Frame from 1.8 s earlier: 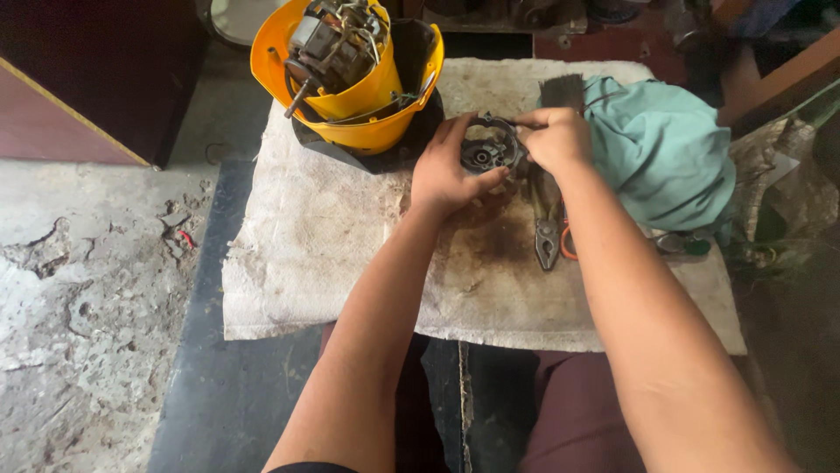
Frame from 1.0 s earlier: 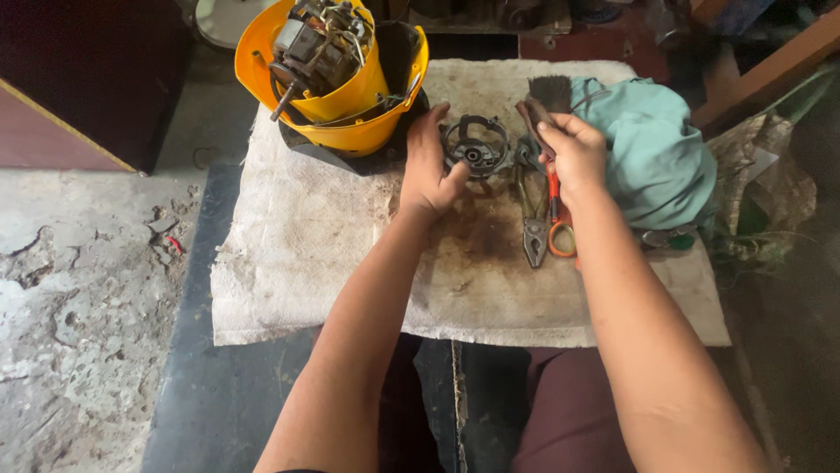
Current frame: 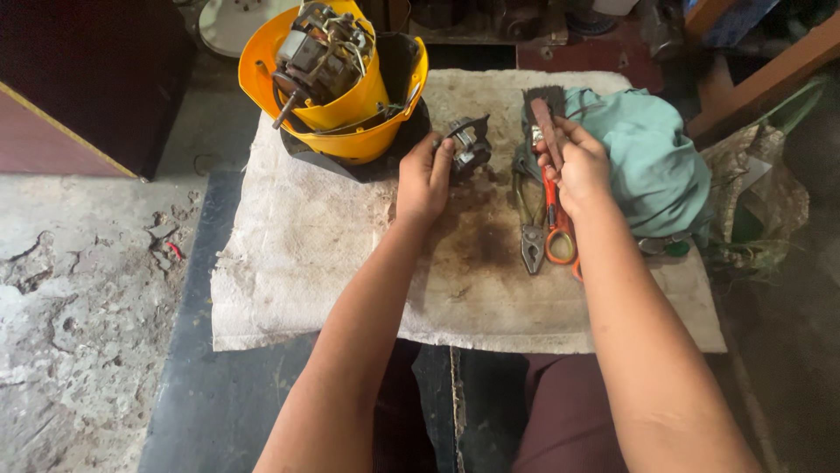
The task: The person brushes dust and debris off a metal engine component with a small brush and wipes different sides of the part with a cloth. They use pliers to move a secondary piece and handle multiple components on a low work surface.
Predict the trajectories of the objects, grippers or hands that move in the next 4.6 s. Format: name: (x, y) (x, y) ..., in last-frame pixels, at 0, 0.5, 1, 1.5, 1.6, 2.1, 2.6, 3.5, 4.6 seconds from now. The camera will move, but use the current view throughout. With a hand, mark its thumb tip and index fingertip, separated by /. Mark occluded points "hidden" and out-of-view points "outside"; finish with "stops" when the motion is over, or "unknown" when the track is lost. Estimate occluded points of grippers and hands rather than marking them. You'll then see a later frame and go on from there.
round metal motor end cap: (466, 146) (461, 151) (458, 160) (455, 160) (456, 163) (458, 161) (455, 162) (461, 162) (464, 159)
flat brown abrasive strip: (546, 133) (538, 133) (471, 129) (480, 137) (471, 131) (474, 174) (478, 135) (495, 143) (570, 74)
left hand: (450, 141)/(446, 150) (432, 130)/(440, 142) stops
right hand: (557, 130)/(548, 121) (550, 134)/(555, 111) (477, 149)/(467, 122) (482, 167)/(470, 138) (477, 146)/(465, 123) (479, 180)/(465, 154) (473, 161)/(470, 123) (474, 172)/(479, 132) (556, 101)/(552, 65)

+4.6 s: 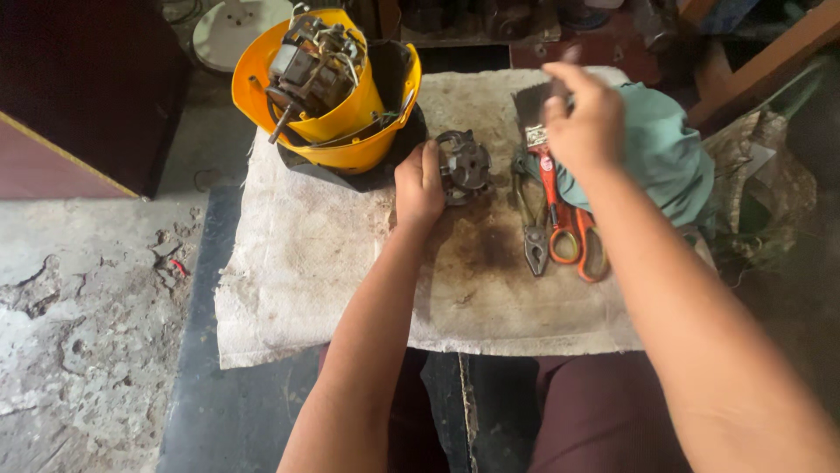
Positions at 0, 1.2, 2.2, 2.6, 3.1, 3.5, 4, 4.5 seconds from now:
flat brown abrasive strip: (563, 76) (494, 152) hidden hidden hidden hidden hidden hidden
teal cloth: (652, 158) (635, 97) (568, 188) (580, 188) (573, 178) (589, 189) (580, 185) (597, 195)
right hand: (550, 104)/(545, 68) outside (509, 139)/(508, 109) (481, 177)/(462, 148) (463, 127)/(476, 106) (490, 219)/(487, 200) (467, 131)/(483, 108) (528, 187)/(526, 169)

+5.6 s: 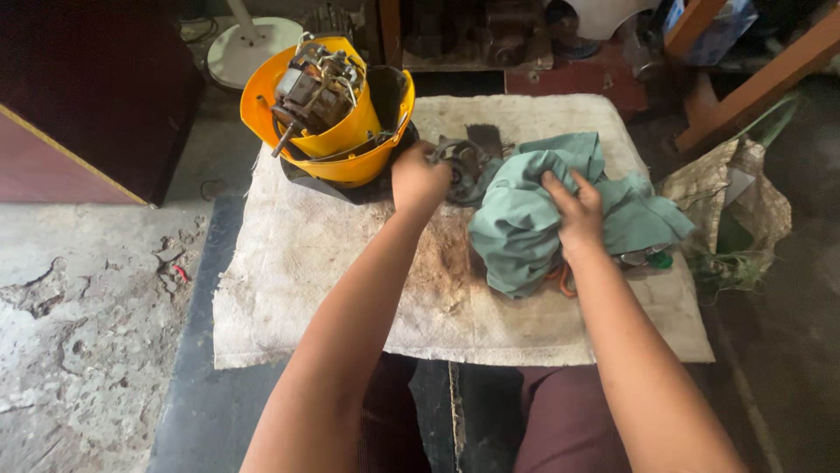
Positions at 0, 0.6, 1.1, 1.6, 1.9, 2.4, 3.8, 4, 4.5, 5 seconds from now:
teal cloth: (558, 208) (553, 208) (551, 209) (559, 205) (559, 204) (558, 200) (572, 195) (566, 195) (560, 197) (559, 202)
left hand: (445, 163)/(433, 144) (476, 161)/(456, 155) (459, 161)/(444, 144) (441, 207)/(450, 143) (444, 202)/(452, 148) (456, 155)/(453, 142) (449, 160)/(456, 154) (434, 158)/(450, 163) (434, 157)/(447, 152) (443, 160)/(451, 156)
right hand: (548, 173)/(545, 166) (546, 175)/(542, 169) (544, 172)/(547, 163) (475, 171)/(495, 142) (465, 201)/(463, 171) (479, 192)/(491, 152) (482, 179)/(483, 169) (473, 180)/(464, 172) (462, 178)/(476, 167) (478, 180)/(489, 163)

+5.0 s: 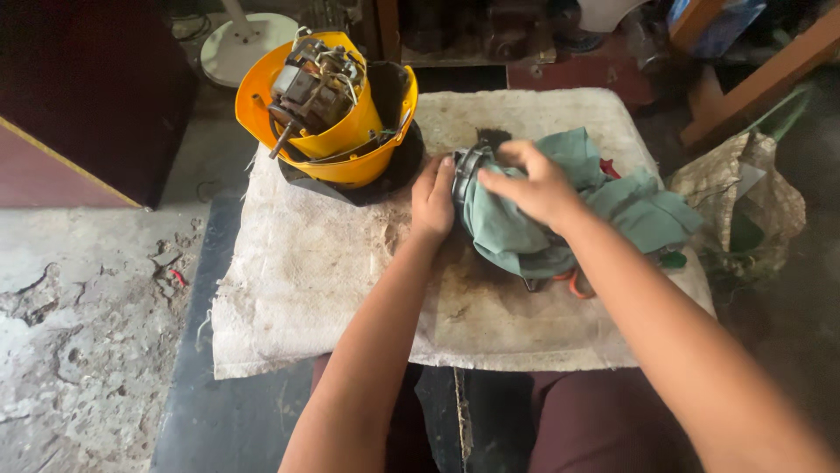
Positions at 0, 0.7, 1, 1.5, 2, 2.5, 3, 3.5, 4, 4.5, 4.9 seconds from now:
round metal motor end cap: (467, 175) (469, 175) (476, 173) (478, 176) (463, 176) (469, 180) (464, 175) (544, 111) (562, 127) (554, 142) (554, 142)
teal cloth: (571, 204) (572, 192) (579, 192) (574, 202) (550, 199) (647, 179) (625, 187) (634, 191) (629, 187) (625, 200) (617, 196)
left hand: (450, 161)/(457, 156) (452, 159)/(459, 154) (455, 164)/(464, 160) (482, 178)/(464, 143) (454, 167)/(443, 139) (443, 169)/(457, 160) (431, 162)/(452, 167) (557, 114)/(529, 73) (563, 146)/(555, 95) (404, 102)/(392, 67) (345, 119)/(287, 87)
right hand: (487, 182)/(498, 164) (504, 205)/(486, 177) (490, 195)/(493, 166) (508, 183)/(501, 165) (538, 172)/(523, 168) (663, 146)/(629, 132) (675, 139)/(629, 130) (700, 126)/(642, 120) (696, 130)/(635, 117) (686, 136)/(624, 130) (685, 135)/(634, 128)

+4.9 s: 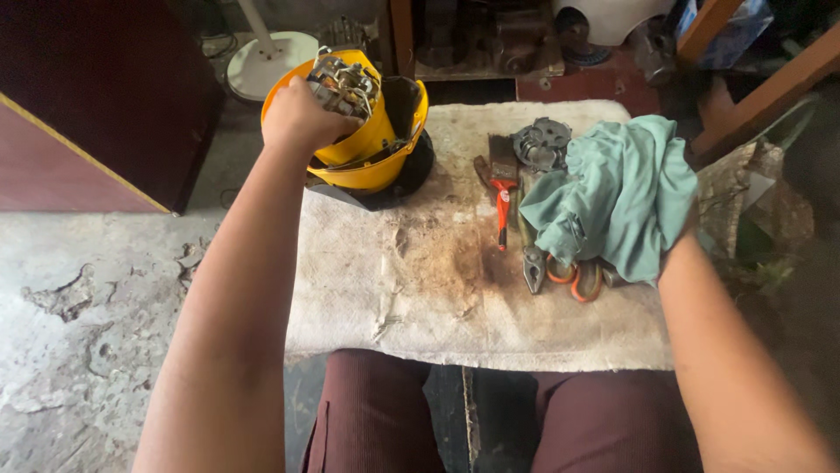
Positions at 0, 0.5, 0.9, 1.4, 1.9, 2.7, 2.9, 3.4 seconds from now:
teal cloth: (613, 197) (614, 200) (618, 203) (618, 203) (618, 195) (613, 201) (619, 200) (596, 207)
electric motor with wires: (335, 92) (338, 87) (323, 26) (398, 25) (479, 151) (468, 183) (463, 189) (461, 188)
left hand: (358, 128)/(306, 100) (354, 113)/(298, 87) (339, 58)/(276, 28) (402, 40)/(380, 35) (488, 167)/(459, 163) (479, 206)/(435, 188) (474, 211)/(427, 181) (470, 214)/(422, 184)
right hand: (676, 138)/(627, 132) (673, 141)/(620, 134) (679, 140)/(620, 135) (677, 136)/(610, 135) (679, 139)/(619, 134) (671, 145)/(614, 139) (663, 153)/(614, 143) (612, 171)/(620, 142)

